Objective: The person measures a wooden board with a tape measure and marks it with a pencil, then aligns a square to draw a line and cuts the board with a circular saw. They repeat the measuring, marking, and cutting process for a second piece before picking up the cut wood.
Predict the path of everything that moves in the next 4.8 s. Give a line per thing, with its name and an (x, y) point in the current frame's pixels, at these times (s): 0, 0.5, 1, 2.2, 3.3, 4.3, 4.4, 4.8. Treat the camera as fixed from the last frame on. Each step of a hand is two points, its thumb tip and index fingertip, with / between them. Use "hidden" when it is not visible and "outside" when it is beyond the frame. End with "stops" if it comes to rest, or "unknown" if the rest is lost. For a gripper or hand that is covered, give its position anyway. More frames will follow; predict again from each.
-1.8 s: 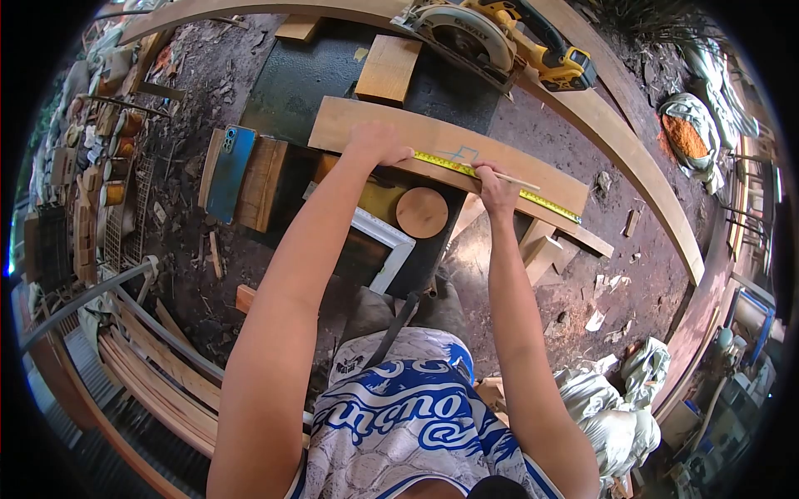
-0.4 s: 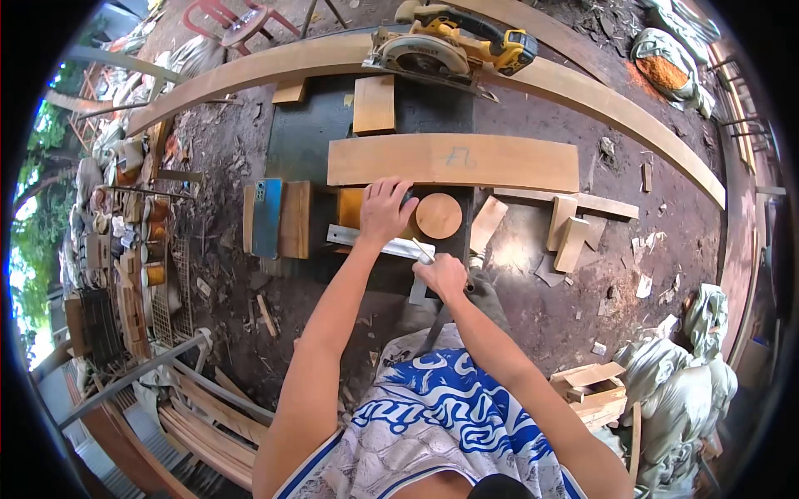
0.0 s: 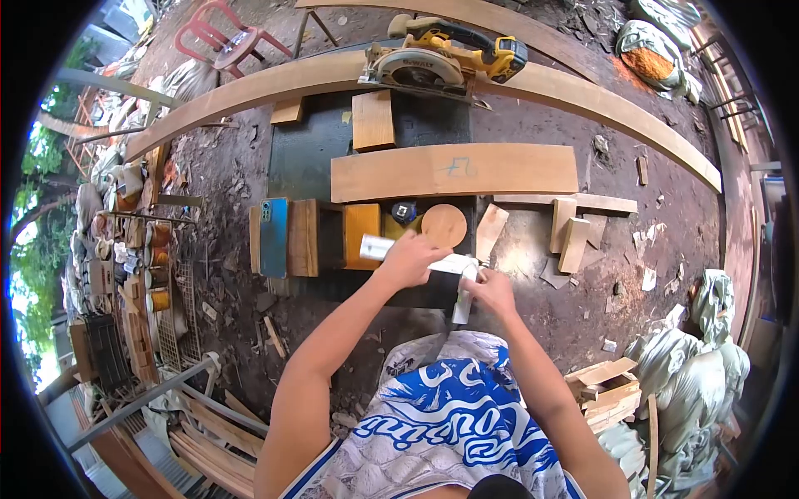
wooden pencil: (467, 269) (472, 204) (474, 202) (472, 199) (471, 198) (477, 172) (476, 171) (476, 177)
metal try square: (439, 261) (448, 169) stops
left hand: (426, 265)/(447, 247) (438, 172)/(443, 147) (415, 202)/(404, 177) (431, 204)/(444, 183) stops
right hand: (467, 278)/(472, 280) (449, 201)/(442, 203) (450, 197)/(442, 201) (450, 198)/(442, 203) (449, 197)/(443, 201) (461, 159)/(460, 147) (458, 158)/(457, 147) (458, 169)/(457, 162)

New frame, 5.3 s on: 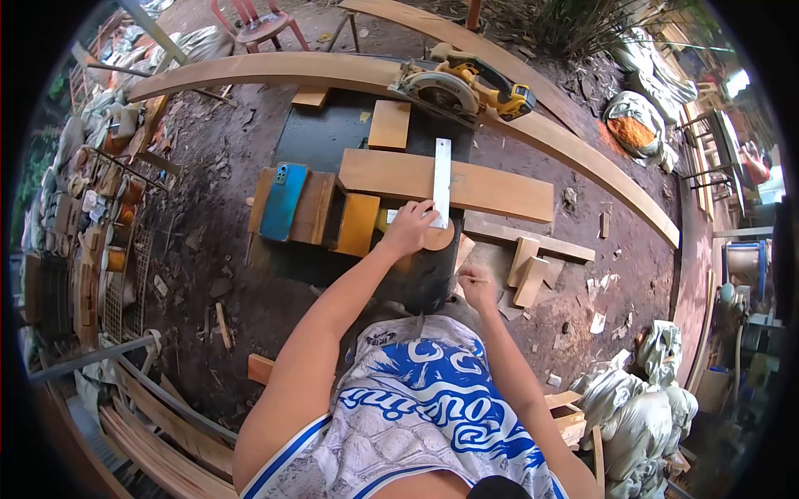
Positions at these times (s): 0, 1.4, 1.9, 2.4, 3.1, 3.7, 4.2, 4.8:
wooden pencil: (473, 279) (407, 246) stops
metal try square: (442, 191) (388, 227) (387, 221) (385, 225) (379, 252) stops
short wide wooden board: (449, 183) (448, 183) (474, 186) (473, 183) (474, 185) (471, 187) (470, 186) (463, 185)
yellow circular saw: (459, 87) (459, 87) (459, 87) (459, 87) (459, 87) (459, 87) (459, 87) (483, 106)
left hand: (423, 227)/(436, 211) (389, 273)/(391, 245) (388, 267)/(393, 238) (385, 271)/(392, 245) (452, 190)/(447, 141) (444, 187)/(441, 141) (439, 185)/(435, 138) (438, 183)/(437, 137)
right hand: (461, 272)/(461, 270) (490, 202)/(482, 155) (516, 205)/(510, 159) (515, 202)/(508, 157) (518, 204)/(509, 160) (516, 203)/(507, 158) (490, 78)/(494, 65) (508, 90)/(510, 88)

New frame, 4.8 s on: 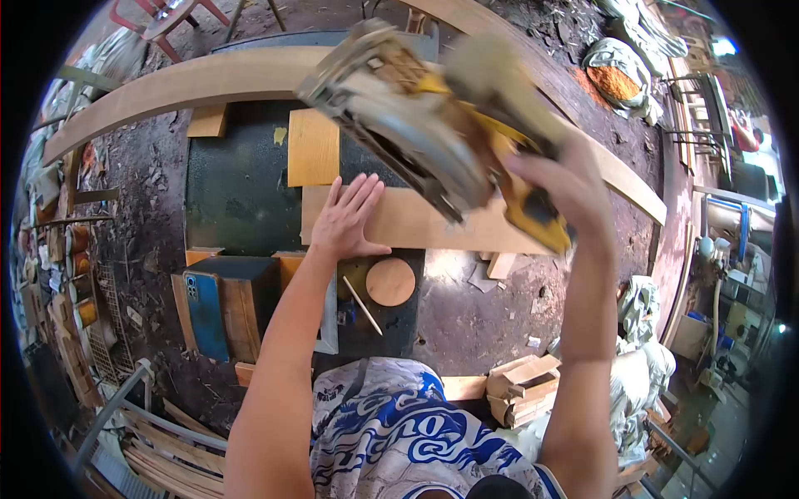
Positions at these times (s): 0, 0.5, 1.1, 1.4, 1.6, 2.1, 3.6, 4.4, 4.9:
yellow circular saw: (449, 131) (492, 320) (485, 296) (482, 295) stops
right hand: (508, 158)/(508, 135) (510, 346)/(504, 346) (499, 318)/(497, 319) (496, 319)/(493, 321) (495, 320)/(492, 321) (496, 319)/(492, 321) (494, 318)/(489, 323) (494, 316)/(486, 326) (495, 311)/(486, 323)

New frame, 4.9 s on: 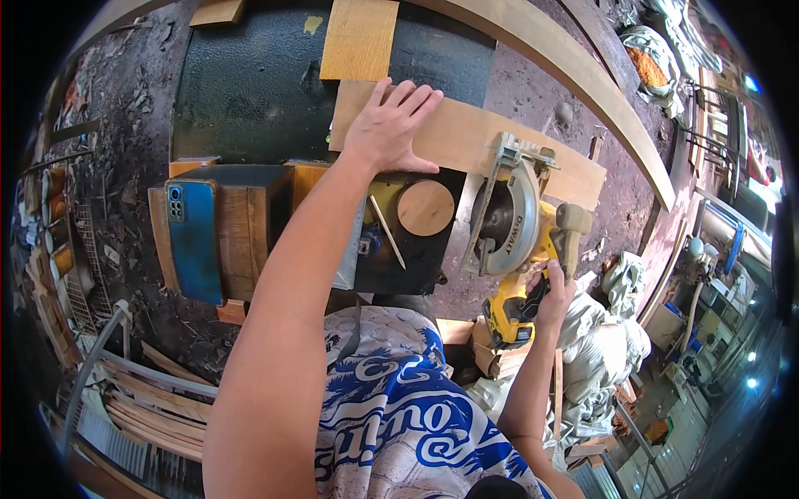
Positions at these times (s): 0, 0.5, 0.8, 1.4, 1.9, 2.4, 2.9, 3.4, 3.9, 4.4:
yellow circular saw: (528, 230) (529, 224) (530, 220) (533, 212) (535, 204) (538, 198) (542, 185) (549, 164) (618, 137) outside
right hand: (555, 256)/(541, 268) (558, 251)/(545, 261) (560, 246)/(546, 258) (564, 237)/(550, 250) (567, 228)/(554, 241) (571, 220)/(559, 229) (576, 204)/(565, 212) (586, 173)/(576, 187) (661, 162)/(648, 167) outside

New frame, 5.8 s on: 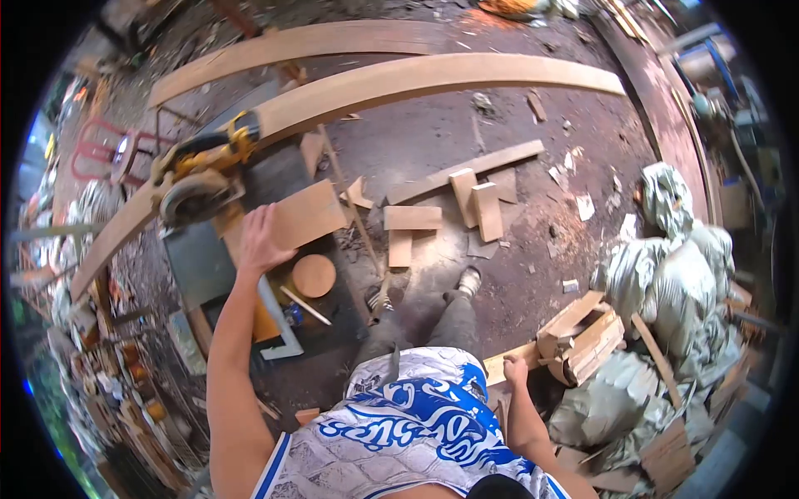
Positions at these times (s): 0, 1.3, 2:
short wide wooden board: (287, 225) (535, 182) (516, 185)
left hand: (295, 245)/(277, 199) (346, 230)/(326, 223) (329, 231)/(309, 226)
right hand: (506, 352)/(504, 349) (546, 195)/(544, 195) (484, 216)/(501, 196)

